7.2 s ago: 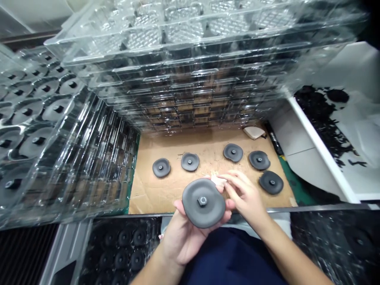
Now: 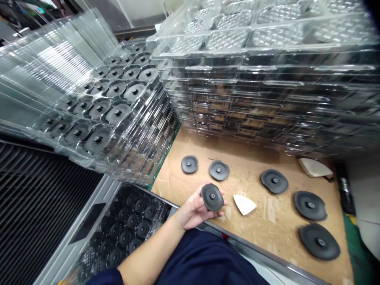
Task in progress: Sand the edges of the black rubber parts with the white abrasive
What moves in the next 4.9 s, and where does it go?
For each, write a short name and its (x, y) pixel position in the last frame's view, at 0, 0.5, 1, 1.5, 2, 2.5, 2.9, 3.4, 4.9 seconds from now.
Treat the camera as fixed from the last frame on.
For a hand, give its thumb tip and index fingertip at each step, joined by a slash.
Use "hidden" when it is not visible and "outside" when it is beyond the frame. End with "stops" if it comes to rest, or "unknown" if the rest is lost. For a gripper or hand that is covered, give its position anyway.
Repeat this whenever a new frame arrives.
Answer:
black rubber disc: (212, 197) (212, 197) (201, 193) (205, 189) (227, 207) (227, 204) (225, 203) (220, 201) (225, 205)
white triangular abrasive pad: (244, 204) (244, 204) (244, 204) (235, 204) (242, 204) (249, 218) (264, 220) (236, 221) (261, 209)
left hand: (205, 202)/(211, 184) (203, 200)/(212, 183) (192, 193)/(200, 178) (192, 183)/(207, 176) (221, 220)/(216, 188) (217, 211)/(220, 186) (210, 198)/(221, 185) (207, 191)/(223, 179) (210, 198)/(227, 195)

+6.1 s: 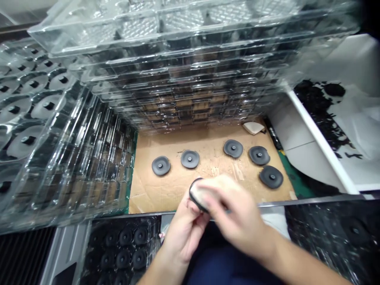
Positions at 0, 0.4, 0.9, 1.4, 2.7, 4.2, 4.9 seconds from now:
black rubber disc: (198, 196) (205, 208) (230, 214) hidden (214, 197) (214, 227) (208, 239)
white triangular abrasive pad: (199, 195) (212, 227) (247, 202) (221, 215) (233, 176) hidden (202, 219)
left hand: (197, 197)/(199, 182) (217, 210)/(206, 184) (235, 217)/(223, 186) unknown
right hand: (217, 199)/(204, 190) (217, 220)/(200, 222) (255, 215)/(235, 211) (240, 214)/(221, 223) (231, 185)/(221, 174) (214, 192)/(199, 195) (208, 236)/(184, 234)

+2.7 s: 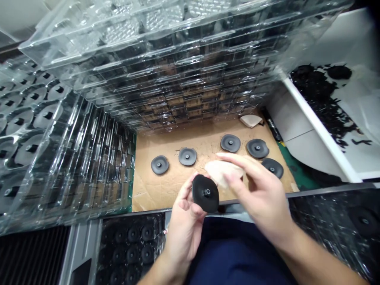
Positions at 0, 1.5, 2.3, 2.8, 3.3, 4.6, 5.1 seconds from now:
black rubber disc: (205, 193) (204, 222) (198, 233) (187, 266) (185, 239) (193, 187) (188, 185)
white triangular abrasive pad: (222, 172) hidden (186, 214) (220, 216) (200, 233) (225, 180) (173, 182)
left hand: (201, 204)/(196, 175) (194, 217)/(211, 200) (198, 231)/(199, 209) outside/(185, 221) (181, 249)/(180, 202) (182, 195)/(189, 170) (186, 194)/(192, 172)
right hand: (221, 181)/(211, 170) (203, 188)/(189, 192) (190, 229)/(171, 229) (226, 208)/(215, 201) (210, 233)/(184, 232) (223, 178)/(217, 171) (192, 194)/(174, 186)

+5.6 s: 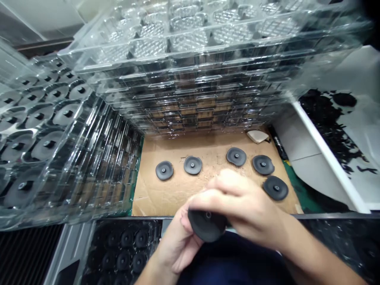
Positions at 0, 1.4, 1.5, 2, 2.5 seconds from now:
black rubber disc: (207, 222) (208, 227) (201, 215) (201, 207) (201, 205)
white triangular abrasive pad: hidden hidden (219, 184) (238, 188) (209, 201)
left hand: (193, 216)/(212, 195) (203, 223)/(212, 197) (193, 224)/(205, 192) (201, 221)/(202, 184) (202, 212)/(202, 184)
right hand: (214, 203)/(194, 207) (219, 211)/(195, 216) (226, 186)/(211, 183) (235, 190)/(228, 172) (221, 208)/(202, 193)

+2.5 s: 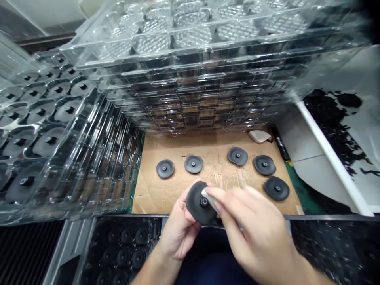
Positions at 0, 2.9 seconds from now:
black rubber disc: (202, 203) (204, 226)
left hand: (203, 210)/(203, 182) (200, 214)/(208, 192)
right hand: (222, 206)/(203, 191) (210, 199)/(190, 203)

